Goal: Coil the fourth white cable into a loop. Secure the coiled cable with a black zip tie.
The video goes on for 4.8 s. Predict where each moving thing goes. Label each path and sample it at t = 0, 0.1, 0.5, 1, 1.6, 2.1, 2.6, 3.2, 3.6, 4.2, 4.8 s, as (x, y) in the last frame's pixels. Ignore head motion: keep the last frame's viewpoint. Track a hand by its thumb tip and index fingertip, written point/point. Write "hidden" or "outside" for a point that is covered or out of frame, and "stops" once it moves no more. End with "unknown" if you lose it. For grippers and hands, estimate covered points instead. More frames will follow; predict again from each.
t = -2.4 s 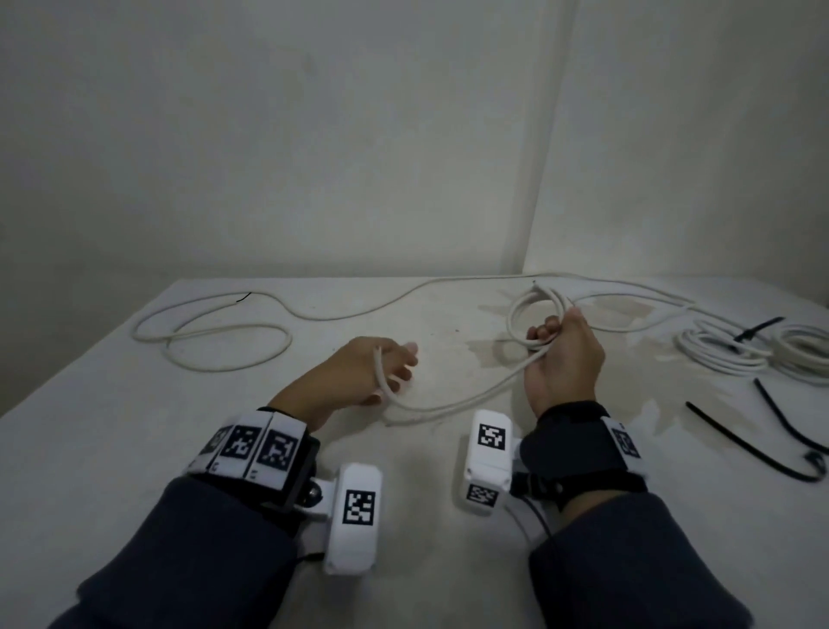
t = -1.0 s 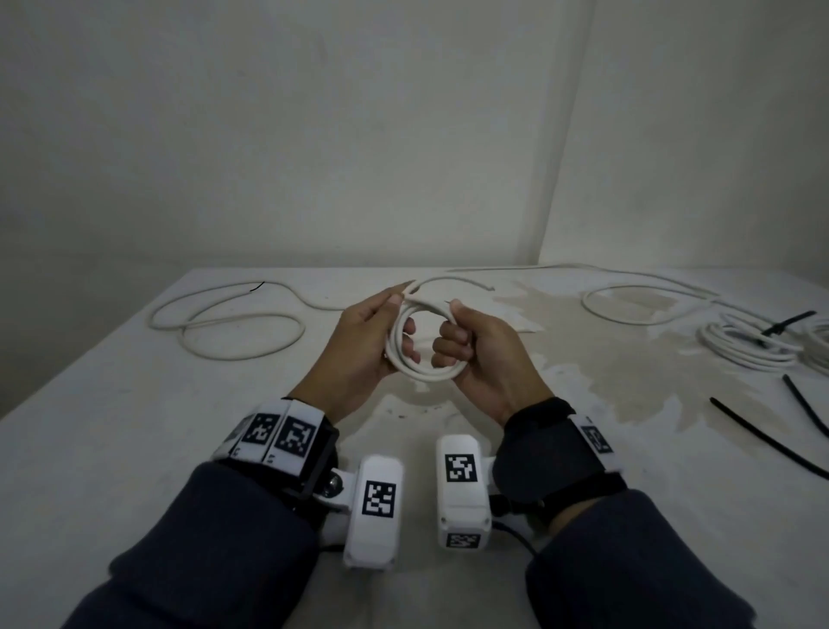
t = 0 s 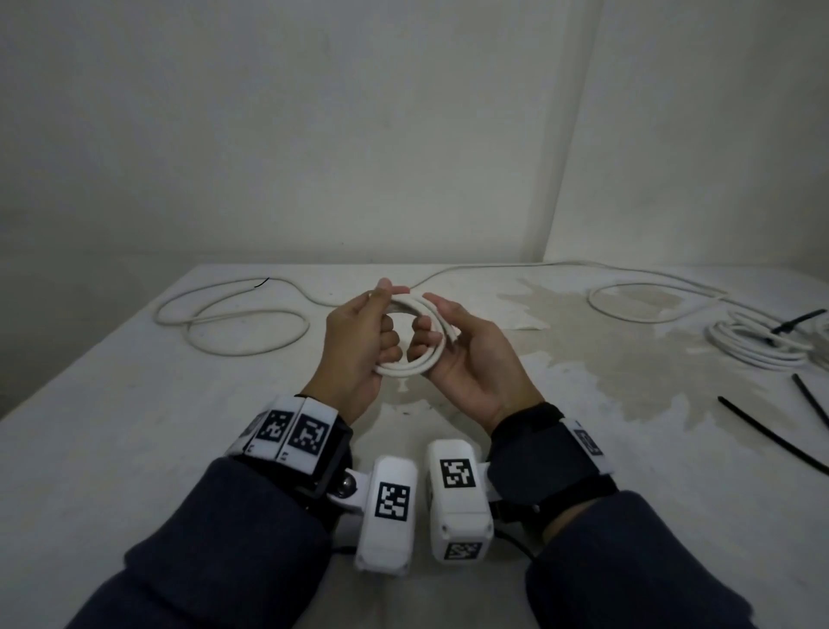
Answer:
white cable: (411, 336) (410, 338) (424, 380) (420, 378) (437, 383) (454, 395) (484, 399) (451, 387) stops
black zip tie: (775, 437) (775, 437) (775, 437) (775, 437) (775, 437) (775, 437) (706, 407) (494, 334) (478, 340) (446, 337) (472, 342)
left hand: (386, 280)/(409, 293) (384, 280)/(408, 293) (411, 342)/(421, 329) (419, 310)/(415, 331) (416, 326)/(424, 333) (448, 335)/(419, 344) (481, 339)/(450, 349) (445, 324)/(418, 340) (457, 328)/(430, 341) (449, 336)/(446, 349) (458, 329)/(467, 336)
right hand: (434, 302)/(416, 299) (435, 309)/(418, 299) (442, 334)/(441, 328) (429, 328)/(429, 329) (433, 338)/(450, 338) (480, 346)/(484, 353) (702, 403)/(703, 402) (490, 309)/(501, 308) (470, 339)/(478, 335) (458, 364)/(470, 353) (482, 312)/(478, 318)

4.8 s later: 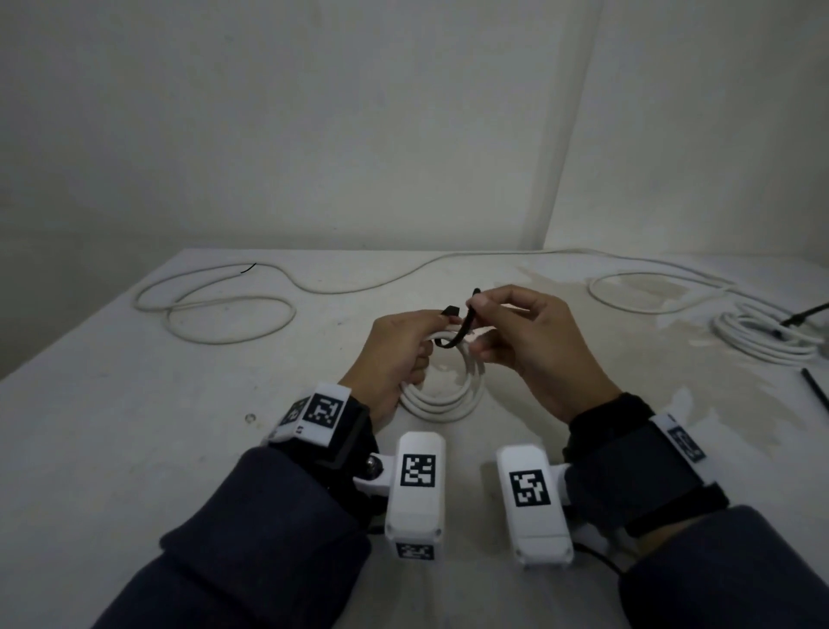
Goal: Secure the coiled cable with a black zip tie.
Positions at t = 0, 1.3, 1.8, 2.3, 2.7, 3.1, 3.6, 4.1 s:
white cable: (442, 385) (455, 386) (457, 388) (455, 387) (462, 394) (462, 398) (465, 403) (474, 410)
black zip tie: (460, 332) (472, 333) (468, 333) (463, 331) (470, 337) (465, 345) (474, 346) (491, 345)
left hand: (448, 318)/(458, 326) (457, 313)/(469, 303) (460, 310)/(475, 305) (456, 311)/(474, 309) (470, 323)/(485, 332) (459, 334)/(469, 341) (467, 334)/(470, 347) (479, 337)/(482, 348)
right hand: (474, 300)/(469, 306) (477, 308)/(466, 294) (471, 309)/(459, 295) (459, 329)/(458, 297) (469, 325)/(468, 306) (460, 339)/(459, 312) (465, 338)/(467, 326) (494, 309)/(495, 320)

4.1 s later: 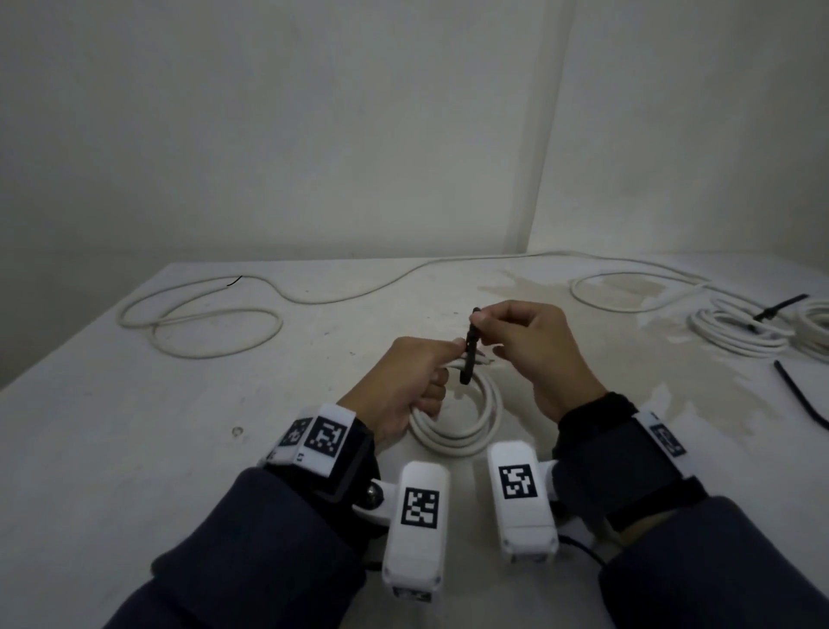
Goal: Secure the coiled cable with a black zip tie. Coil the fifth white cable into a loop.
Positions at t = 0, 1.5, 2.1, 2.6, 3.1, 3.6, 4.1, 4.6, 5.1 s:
white cable: (457, 414) (451, 404) (562, 397) (753, 317) outside (730, 319) stops
black zip tie: (470, 349) (469, 325) (560, 312) outside outside (751, 279) stops
long white cable: (424, 263) (424, 263) (424, 263) (424, 263) (539, 258) (473, 287) (482, 385) (417, 379) (429, 354)
left hand: (461, 342)/(464, 352) (473, 343)/(463, 358) (577, 327)/(583, 342) (627, 321)/(620, 301) (554, 243)/(564, 233) (421, 222)/(425, 221) (433, 289)/(445, 292) (313, 301)/(314, 316) (402, 331)/(422, 351)
right hand: (475, 313)/(475, 325) (475, 333)/(479, 336) (592, 363)/(590, 342) (791, 307)/(798, 318) (761, 297)/(771, 298) (581, 285)/(605, 289) (623, 305)/(609, 282) (593, 327)/(572, 325) (501, 359)/(491, 340)

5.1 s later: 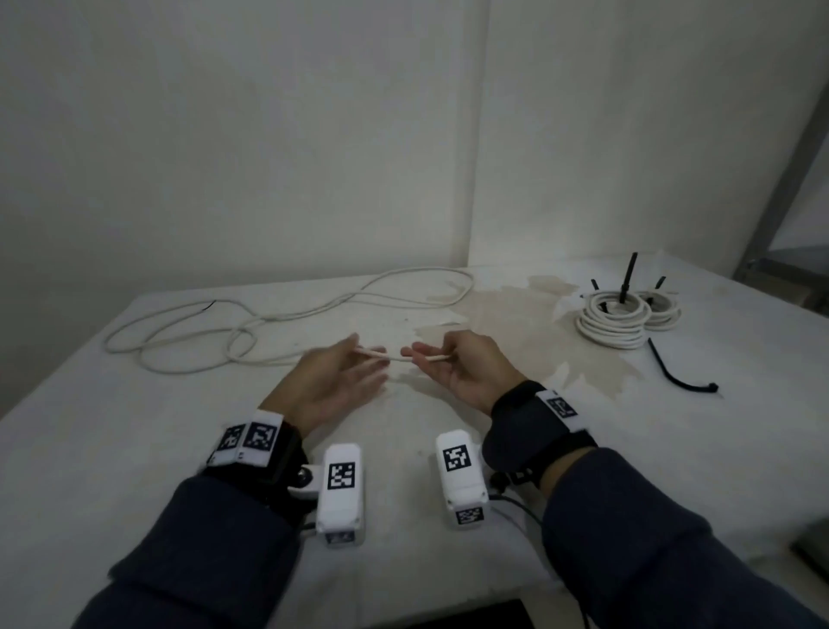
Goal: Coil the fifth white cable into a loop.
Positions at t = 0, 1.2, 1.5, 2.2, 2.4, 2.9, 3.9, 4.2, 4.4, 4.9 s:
long white cable: (389, 358) (387, 382) (391, 380) (378, 383) (379, 353) (379, 333) (375, 375) stops
left hand: (358, 337)/(375, 351) (371, 361)/(377, 356) (369, 360)/(376, 351) (349, 339)/(355, 342) (345, 334)/(350, 329) (366, 345)/(371, 341) (337, 342)/(345, 341) (330, 341)/(357, 337) (343, 340)/(353, 332) (356, 336)/(351, 342)
right hand: (436, 352)/(429, 338) (379, 353)/(381, 325) (365, 338)/(364, 318) (358, 386)/(343, 326) (373, 341)/(383, 294) (387, 303)/(371, 321) (365, 323)/(387, 343) (378, 345)/(382, 344) (369, 346)/(373, 344) (359, 341)/(354, 331)

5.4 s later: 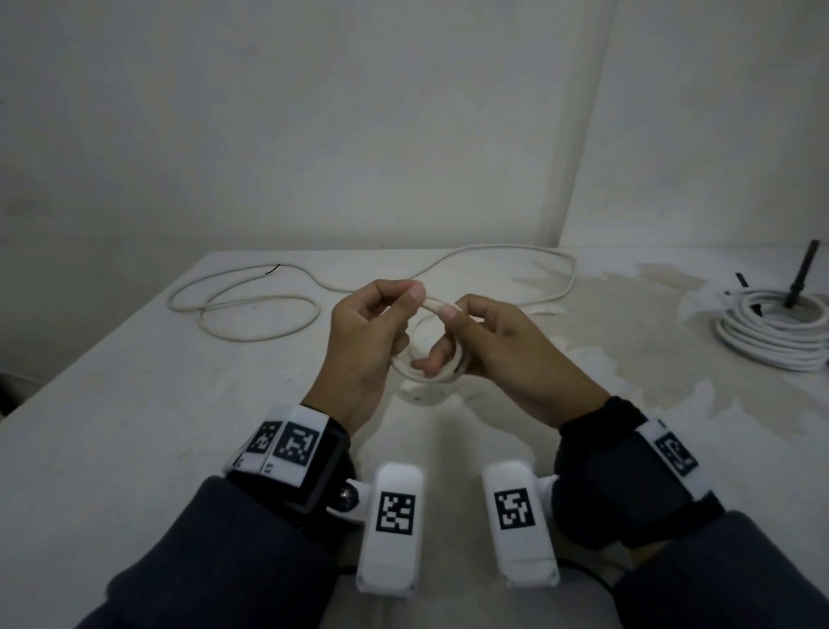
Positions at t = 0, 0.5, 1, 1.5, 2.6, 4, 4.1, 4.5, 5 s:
long white cable: (431, 341) (444, 327) (464, 301) (464, 326) (452, 348) (436, 349) (439, 350) (436, 348) (481, 292)
left hand: (416, 293)/(418, 295) (406, 283)/(435, 307) (427, 363)/(415, 350) (406, 298)/(411, 287) (440, 310)/(467, 299) (415, 279)/(434, 307) (415, 283)/(435, 313) (419, 280)/(427, 322) (478, 343)/(498, 407)
right hand: (442, 306)/(436, 335) (474, 281)/(475, 307) (506, 264)/(497, 285) (495, 288)/(492, 305) (463, 294)/(487, 291) (440, 313)/(422, 347) (444, 300)/(429, 345) (434, 311)/(427, 346) (521, 258)/(516, 280)

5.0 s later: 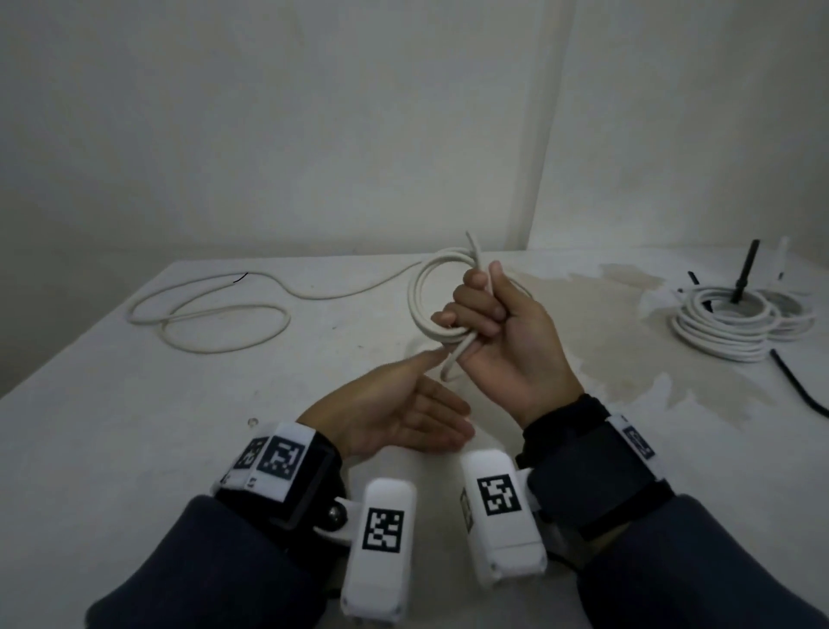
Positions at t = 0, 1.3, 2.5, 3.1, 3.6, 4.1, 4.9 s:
long white cable: (447, 296) (426, 339) (402, 346) (402, 348) (417, 318) (427, 294) (413, 326)
left hand: (447, 347)/(468, 408) (400, 303)/(429, 291) (398, 288)/(409, 301) (375, 286)/(391, 301) (381, 280)/(404, 301) (423, 339)/(439, 329) (381, 289)/(405, 292)
right hand: (485, 261)/(480, 283) (444, 297)/(435, 302) (431, 297)/(432, 322) (406, 315)/(363, 337) (453, 276)/(437, 301) (465, 261)/(430, 267) (444, 289)/(439, 288)

